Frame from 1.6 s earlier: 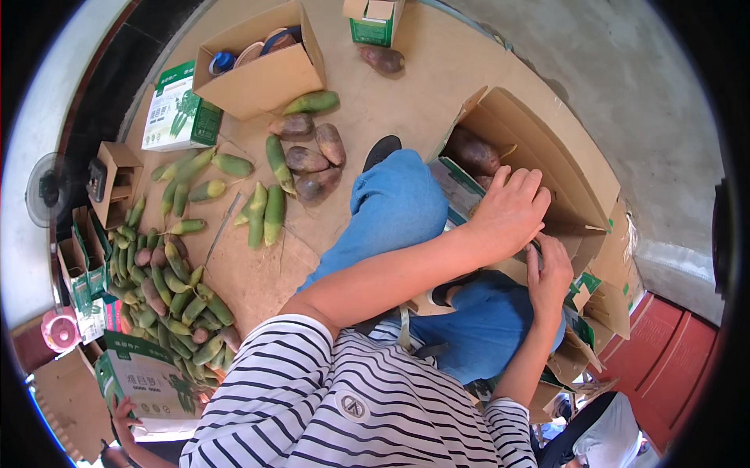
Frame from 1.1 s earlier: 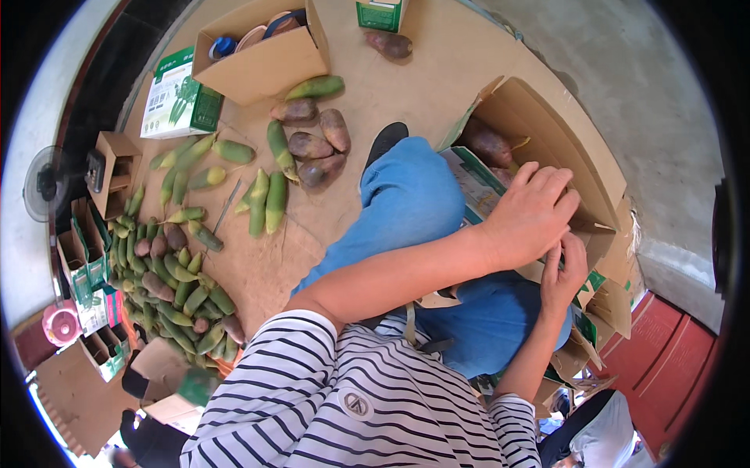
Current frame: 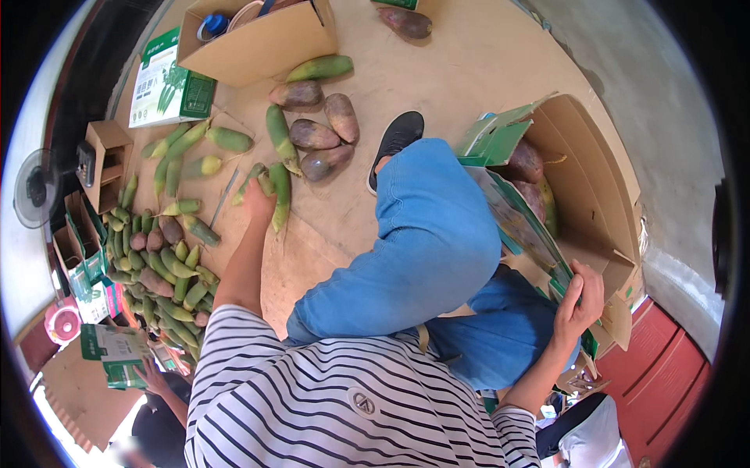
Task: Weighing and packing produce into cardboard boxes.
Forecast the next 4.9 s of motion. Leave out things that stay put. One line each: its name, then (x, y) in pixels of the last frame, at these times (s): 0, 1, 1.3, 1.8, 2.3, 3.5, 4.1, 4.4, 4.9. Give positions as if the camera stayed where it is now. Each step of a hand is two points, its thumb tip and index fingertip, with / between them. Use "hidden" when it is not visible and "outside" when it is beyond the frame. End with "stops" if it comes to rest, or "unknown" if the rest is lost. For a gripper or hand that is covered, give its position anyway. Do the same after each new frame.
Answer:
small pale green radish: (265, 181) (552, 222) stops
left hand: (276, 196)/(259, 180) (428, 197)/(428, 151) (608, 272)/(629, 225) (588, 219)/(596, 197) (586, 227)/(591, 205) (585, 228)/(592, 207) (588, 231)/(595, 209) (610, 226)/(620, 202) (632, 205)/(632, 170)
right hand: (580, 276)/(577, 268) (559, 278)/(566, 275) (577, 282)/(581, 278) (586, 283)/(585, 283) (584, 283)/(583, 282) (583, 281)/(582, 280) (584, 280)/(582, 281) (585, 281)/(583, 282) (577, 280)/(579, 280)

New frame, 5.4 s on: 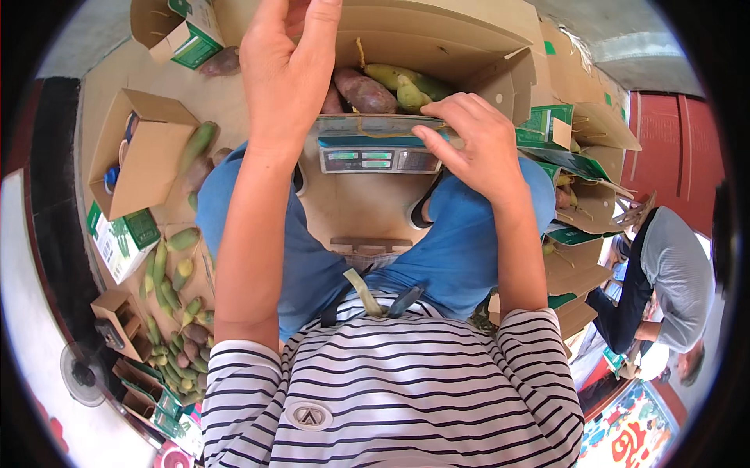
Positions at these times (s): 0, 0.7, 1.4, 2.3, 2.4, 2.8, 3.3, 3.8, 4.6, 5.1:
left hand: outside outside (222, 89)/(214, 75) outside outside outside outside outside outside outside
right hand: (421, 131)/(434, 117) (422, 126)/(430, 114) (437, 121)/(438, 110) (259, 445)/(244, 432) (272, 441)/(250, 427) (198, 411)/(182, 389) (181, 425)/(156, 393) outside/(355, 463) (474, 431)/(374, 392) (441, 389)/(303, 293)

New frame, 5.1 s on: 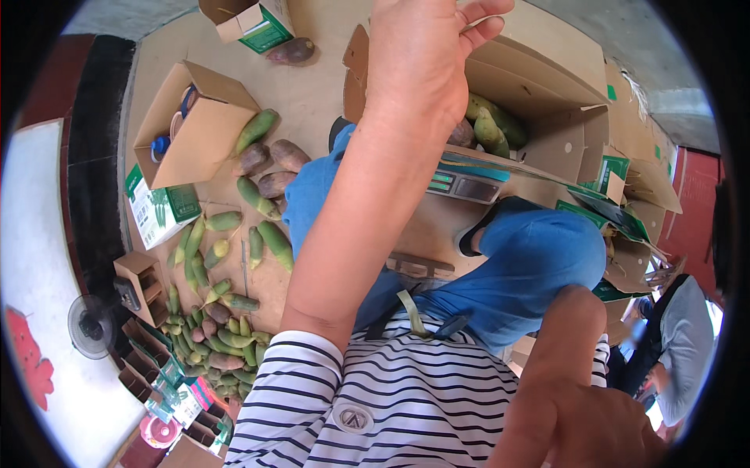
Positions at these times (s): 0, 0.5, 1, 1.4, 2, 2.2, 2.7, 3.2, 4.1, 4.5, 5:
left hand: outside outside outside outside (543, 33)/(528, 10) (505, 90)/(494, 58) (501, 107)/(485, 80) (510, 111)/(506, 91) (526, 118)/(516, 97) (512, 118)/(515, 95) (523, 131)/(526, 112)
right hand: (543, 448)/(482, 383) (633, 184)/(553, 88) (538, 88)/(539, 81) (520, 99)/(526, 100) (511, 109)/(520, 112) (508, 113)/(518, 117) (505, 114)/(514, 116) (522, 125)/(532, 126) (526, 129)/(530, 127) (510, 129)/(514, 126) (524, 141)/(526, 140)

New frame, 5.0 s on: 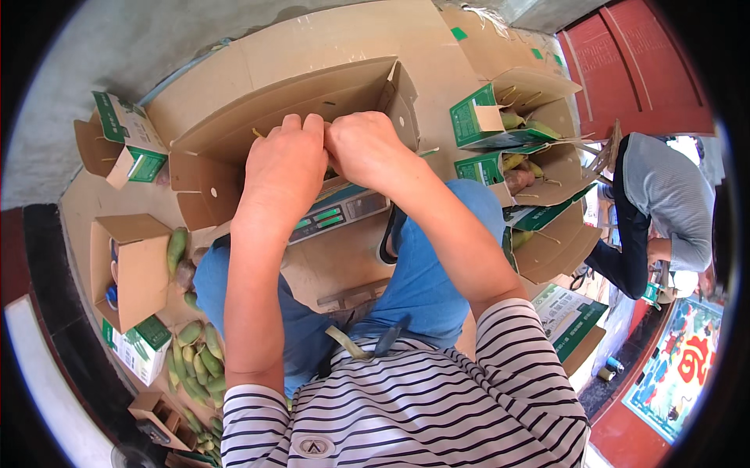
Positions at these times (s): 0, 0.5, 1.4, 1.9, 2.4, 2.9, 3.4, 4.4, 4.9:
left hand: (315, 153)/(309, 136) (333, 146)/(332, 135) (363, 132)/(352, 115) (374, 131)/(361, 107) (375, 138)/(362, 109) (373, 133)/(360, 109) (343, 134)/(340, 122) (314, 143)/(315, 131) (321, 144)/(313, 135)
right hand: (336, 153)/(338, 151) (354, 150)/(357, 148) (357, 140)/(360, 126) (359, 133)/(365, 117) (356, 132)/(363, 115) (361, 131)/(367, 113) (350, 150)/(355, 140) (339, 143)/(345, 144) (341, 146)/(343, 144)

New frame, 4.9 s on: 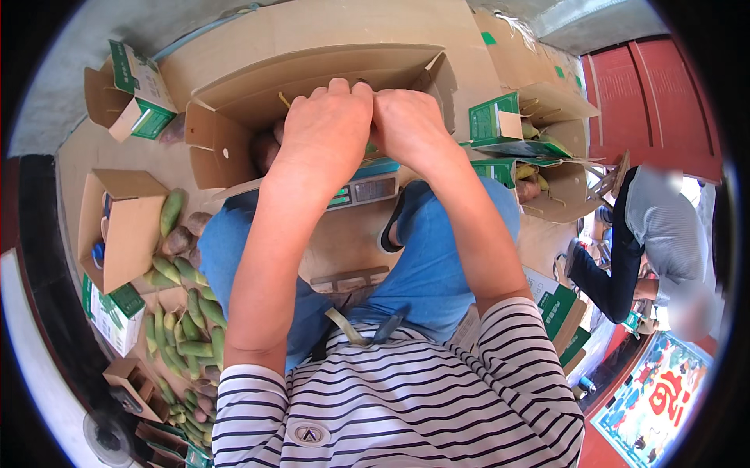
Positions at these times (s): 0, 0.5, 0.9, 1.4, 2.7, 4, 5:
pair of empty green and white cartons: (555, 316) (555, 316) (529, 331) (522, 334) outside (241, 22) (241, 22)
empty green and white carton: hidden hidden hidden hidden hidden (539, 259) (587, 276)
left hand: (358, 117)/(351, 106) (330, 113)/(324, 96) (353, 119)/(346, 99) (317, 102)/(313, 82) (371, 169)/(359, 152) (335, 170)/(337, 159) (335, 166)/(330, 157)
right hand: (374, 124)/(377, 122) (564, 199)/(581, 192) (526, 333)/(532, 337) (544, 360)/(546, 369) unknown

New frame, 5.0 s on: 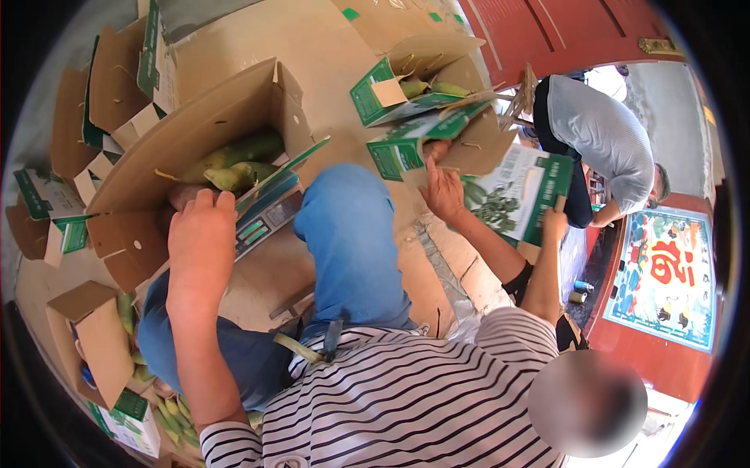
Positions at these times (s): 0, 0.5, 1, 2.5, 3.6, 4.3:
open cardboard box of purple and green radishes: (205, 175) (205, 175) (205, 175) (467, 256) (455, 245) (455, 245)
empty green and white carton: (521, 197) (589, 62) (239, 12) (189, 54) stops
green and white carton of green radishes: (416, 82) (416, 82) (416, 82) (416, 82) (466, 190) (389, 222)
left hand: (229, 217)/(222, 210) (237, 218)/(237, 205) (234, 235)/(230, 229) (449, 269)/(456, 262) (374, 245)/(375, 233) (288, 196)/(279, 186)
right hand: (538, 202)/(544, 206) (659, 117)/(663, 118) outside (504, 227)/(505, 219) (505, 222)/(504, 223) (224, 71)/(225, 67)

